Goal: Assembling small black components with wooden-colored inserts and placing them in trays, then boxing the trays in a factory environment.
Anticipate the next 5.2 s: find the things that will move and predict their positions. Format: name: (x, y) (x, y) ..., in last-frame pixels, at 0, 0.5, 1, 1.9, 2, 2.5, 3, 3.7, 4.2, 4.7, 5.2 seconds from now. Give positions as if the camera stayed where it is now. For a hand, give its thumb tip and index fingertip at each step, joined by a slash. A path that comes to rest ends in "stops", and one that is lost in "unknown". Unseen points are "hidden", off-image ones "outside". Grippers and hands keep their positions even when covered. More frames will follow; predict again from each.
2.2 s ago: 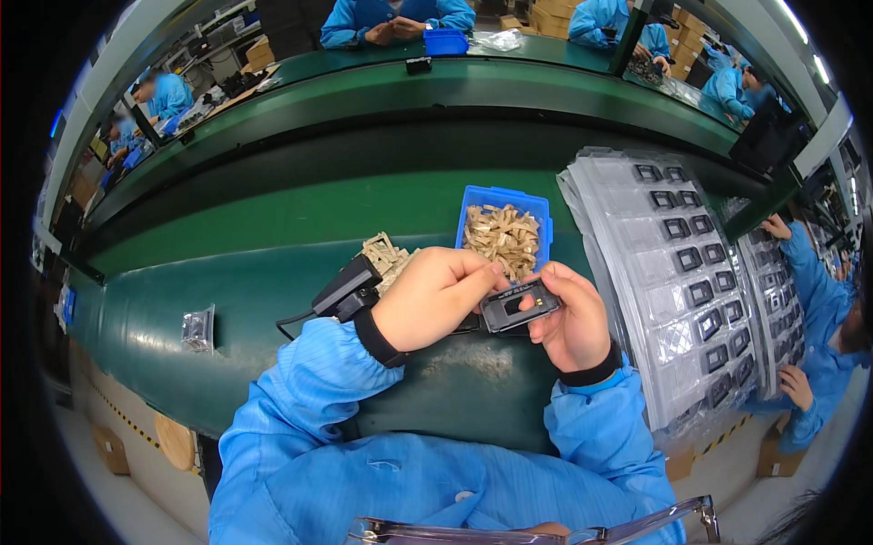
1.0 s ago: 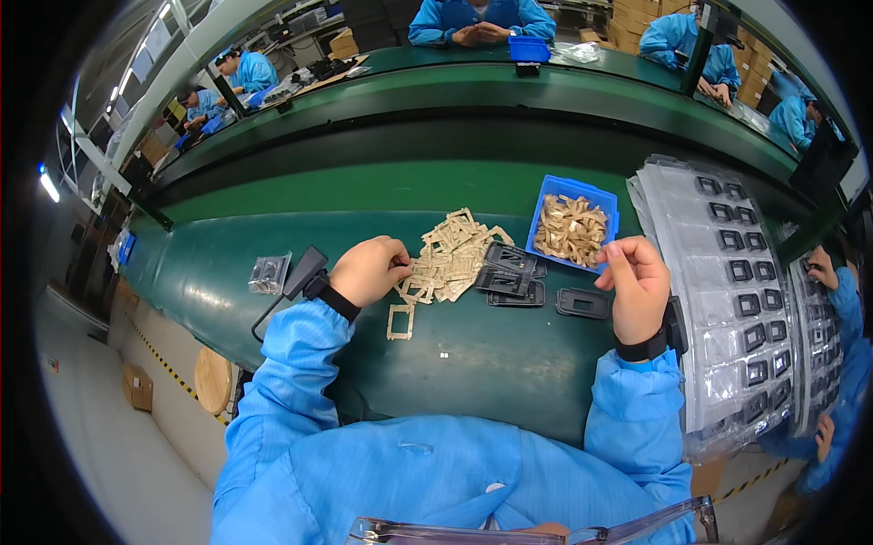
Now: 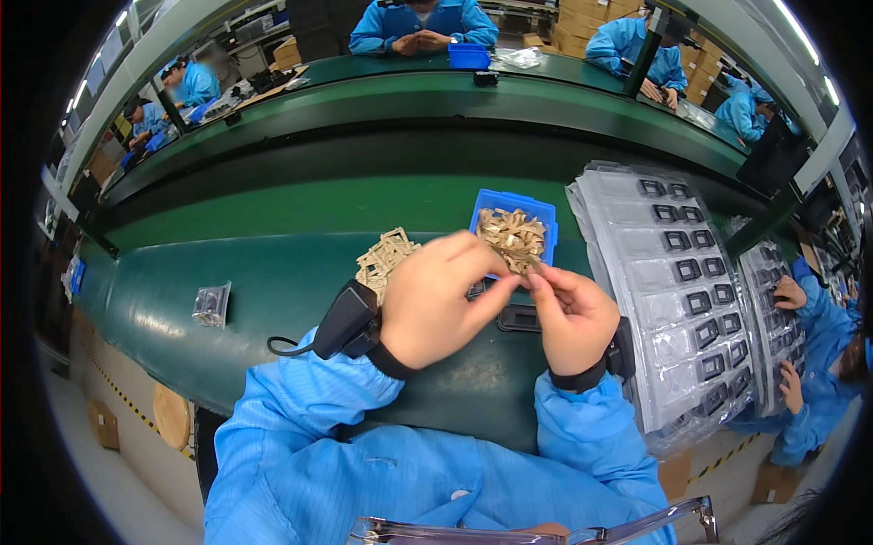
tan-backed adhesive frame: (516, 263) (516, 258) (521, 269) (523, 271) (523, 276) (522, 261) (521, 264) (539, 243) (517, 257) (515, 258) (571, 284)
left hand: (500, 272)/(491, 262) (511, 285)/(507, 280) (510, 266)/(508, 260) (514, 262)/(515, 252) (516, 266)/(521, 253) (514, 269)/(521, 250) (515, 272)/(514, 261) (511, 233)/(523, 230) (496, 256)/(500, 250) (497, 264)/(502, 249) (509, 337)/(510, 317)
right hand: (533, 284)/(538, 265) (527, 291)/(526, 270) (535, 275)/(538, 263) (532, 268)/(528, 263) (533, 270)/(529, 261) (523, 270)/(522, 262) (522, 270)/(519, 267) (553, 258)/(553, 251) (536, 269)/(539, 246) (532, 277)/(534, 254) (575, 311)/(583, 293)

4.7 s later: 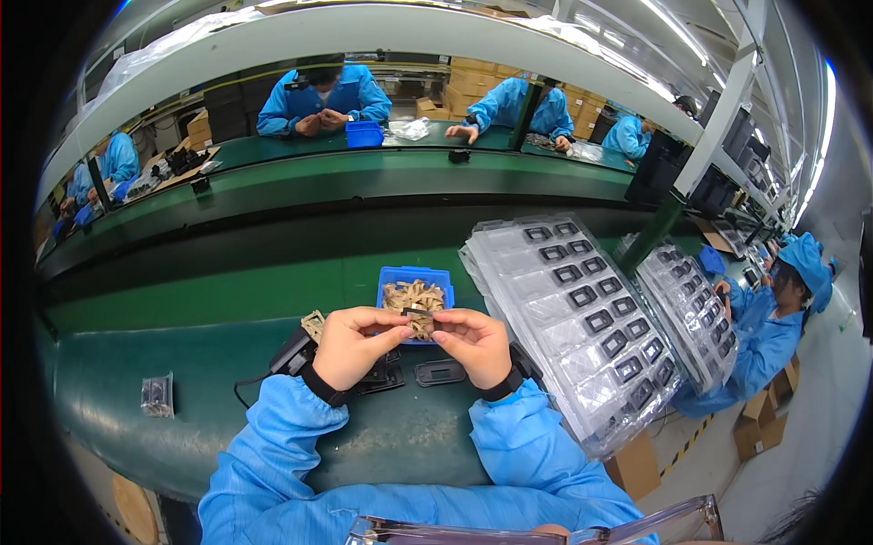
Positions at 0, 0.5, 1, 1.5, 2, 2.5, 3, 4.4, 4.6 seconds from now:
black plastic housing: (439, 372) (439, 370) (427, 426) (423, 429) (423, 430) (425, 430) (425, 428) (436, 424) (434, 424)
tan-backed adhesive frame: (419, 323) (471, 335) (434, 422) (425, 427) (424, 429) (426, 429) hidden hidden hidden
left hand: (404, 331)/(406, 318) (430, 392)/(428, 375) (415, 450)/(403, 428) (411, 454)/(411, 428) (409, 452)/(412, 431) (409, 457)/(416, 442) (421, 463)/(423, 446) (426, 409)/(426, 399) (424, 408)/(424, 401)
right hand: (436, 336)/(434, 317) (481, 356)/(484, 340) (460, 434)/(458, 421) (452, 437)/(444, 422) (451, 437)/(441, 422) (450, 434)/(438, 421) (446, 429)/(431, 412) (446, 409)/(444, 399) (441, 407)/(445, 403)

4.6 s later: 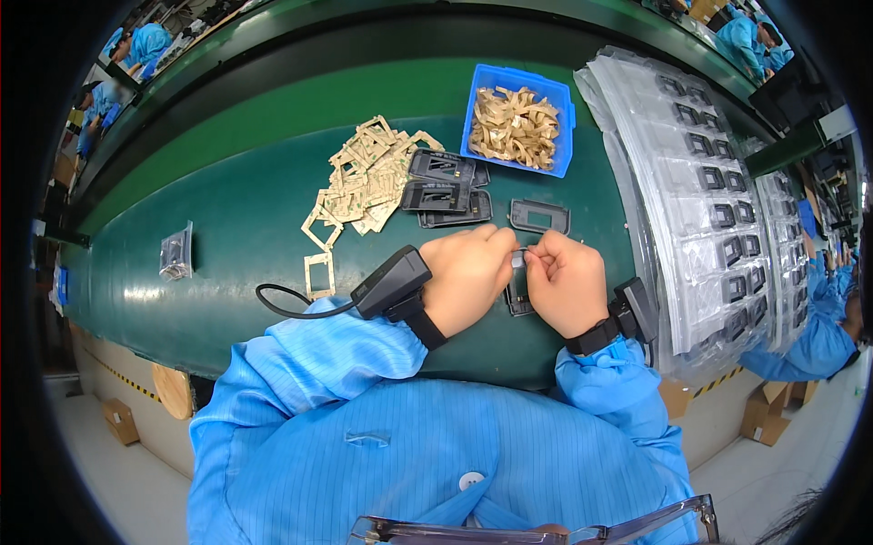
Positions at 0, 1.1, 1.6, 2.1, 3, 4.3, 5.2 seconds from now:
black plastic housing: (518, 283) (531, 191) (557, 141) (551, 142) (565, 165) (564, 188) (535, 150)
left hand: (508, 258)/(509, 249) (528, 193)/(535, 167) (557, 131)/(548, 111) (546, 125)/(544, 121) (567, 159)/(579, 142) (562, 171)/(549, 165) (529, 140)/(531, 123)
right hand: (527, 259)/(533, 255) (548, 206)/(548, 177) (576, 164)/(582, 159) (554, 183)/(570, 160) (583, 167)/(582, 154) (590, 170)/(576, 157) (565, 163)/(566, 145)

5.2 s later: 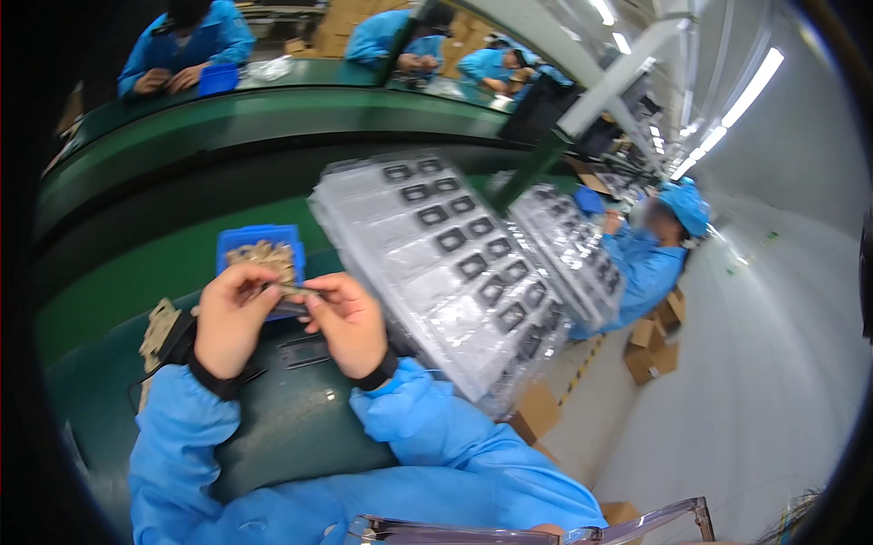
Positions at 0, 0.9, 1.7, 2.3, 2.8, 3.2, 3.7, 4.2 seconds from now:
black plastic housing: (289, 294) (312, 297) (310, 302) (317, 313) (257, 321) (232, 356) stops
tan-backed adhesive frame: hidden hidden hidden hidden hidden hidden (166, 363) (233, 340)
left hand: (280, 290)/(278, 275) (305, 314)/(300, 305) (304, 294)/(312, 271) (305, 306)/(309, 296) (258, 312)/(240, 312) (180, 337)/(171, 330) (164, 369)/(157, 362) (225, 365)/(222, 356)
right hand: (315, 297)/(312, 281) (320, 322)/(316, 294) (326, 302)/(322, 286) (344, 287)/(328, 287) (337, 287)/(321, 272) (319, 302)/(311, 302) (308, 310)/(303, 312) (290, 349)/(275, 337)

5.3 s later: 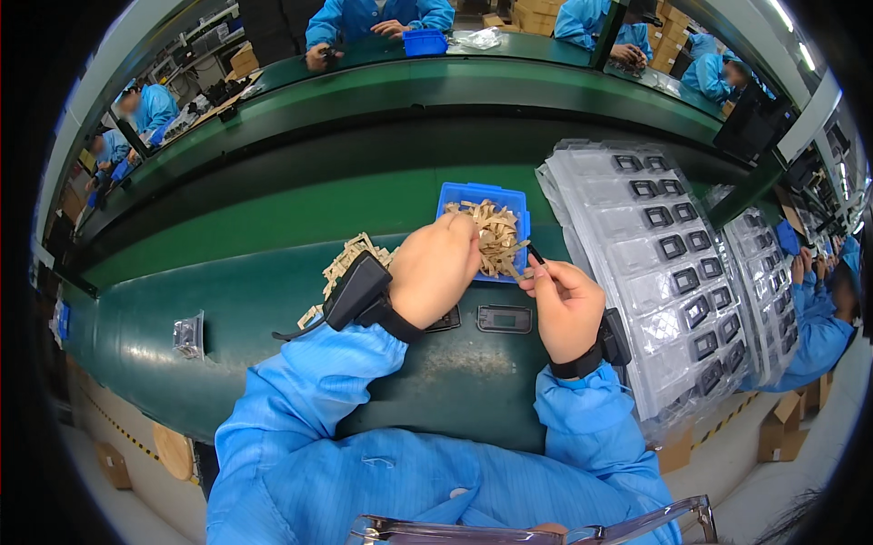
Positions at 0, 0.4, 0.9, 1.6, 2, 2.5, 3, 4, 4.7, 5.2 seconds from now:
black plastic housing: (503, 319) (503, 319) (503, 319) (503, 319) (503, 319) (503, 319) (503, 319) (511, 366) (501, 381) (500, 383)
tan-backed adhesive frame: (520, 260) (518, 259) (512, 289) (504, 278) (523, 257) (521, 266) (524, 262) (534, 349) (500, 376) (499, 379)
left hand: (476, 250)/(472, 238) (496, 251)/(499, 237) (505, 277)/(507, 263) (485, 254)/(483, 244) (496, 245)/(503, 238) (497, 252)/(503, 251) (493, 270)/(503, 259) (488, 377)/(490, 360) (477, 401)/(491, 376) (476, 399)/(488, 379)
right hand: (535, 271)/(528, 264) (530, 272)/(526, 259) (522, 279)/(517, 268) (523, 279)/(518, 275) (537, 271)/(542, 262) (535, 275)/(537, 254) (535, 283)/(542, 247) (540, 370)/(552, 352) (516, 399)/(521, 375) (514, 399)/(518, 375)

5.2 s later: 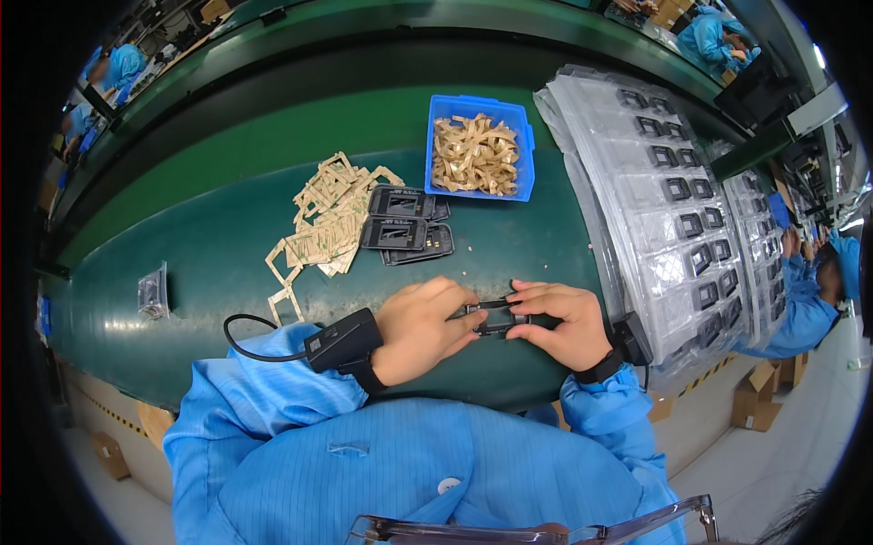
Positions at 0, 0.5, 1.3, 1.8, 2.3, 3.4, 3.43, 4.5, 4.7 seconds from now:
black plastic housing: (496, 319) (499, 316) (500, 317) (504, 312) (490, 312) (510, 178) (509, 176) (518, 171) (511, 187)
left hand: (471, 338)/(484, 315) (469, 337)/(478, 311) (468, 339)/(483, 313) (476, 341)/(476, 331) (485, 304)/(491, 270) (516, 160)/(515, 156) (514, 160)/(514, 155) (459, 135)/(454, 133) (472, 140)/(470, 130)
right hand: (512, 337)/(517, 310) (515, 337)/(519, 308) (513, 339)/(517, 307) (512, 330)/(519, 290) (509, 312)/(518, 284) (545, 168)/(542, 158) (542, 168)/(539, 159) (543, 182)/(537, 164) (549, 181)/(528, 170)

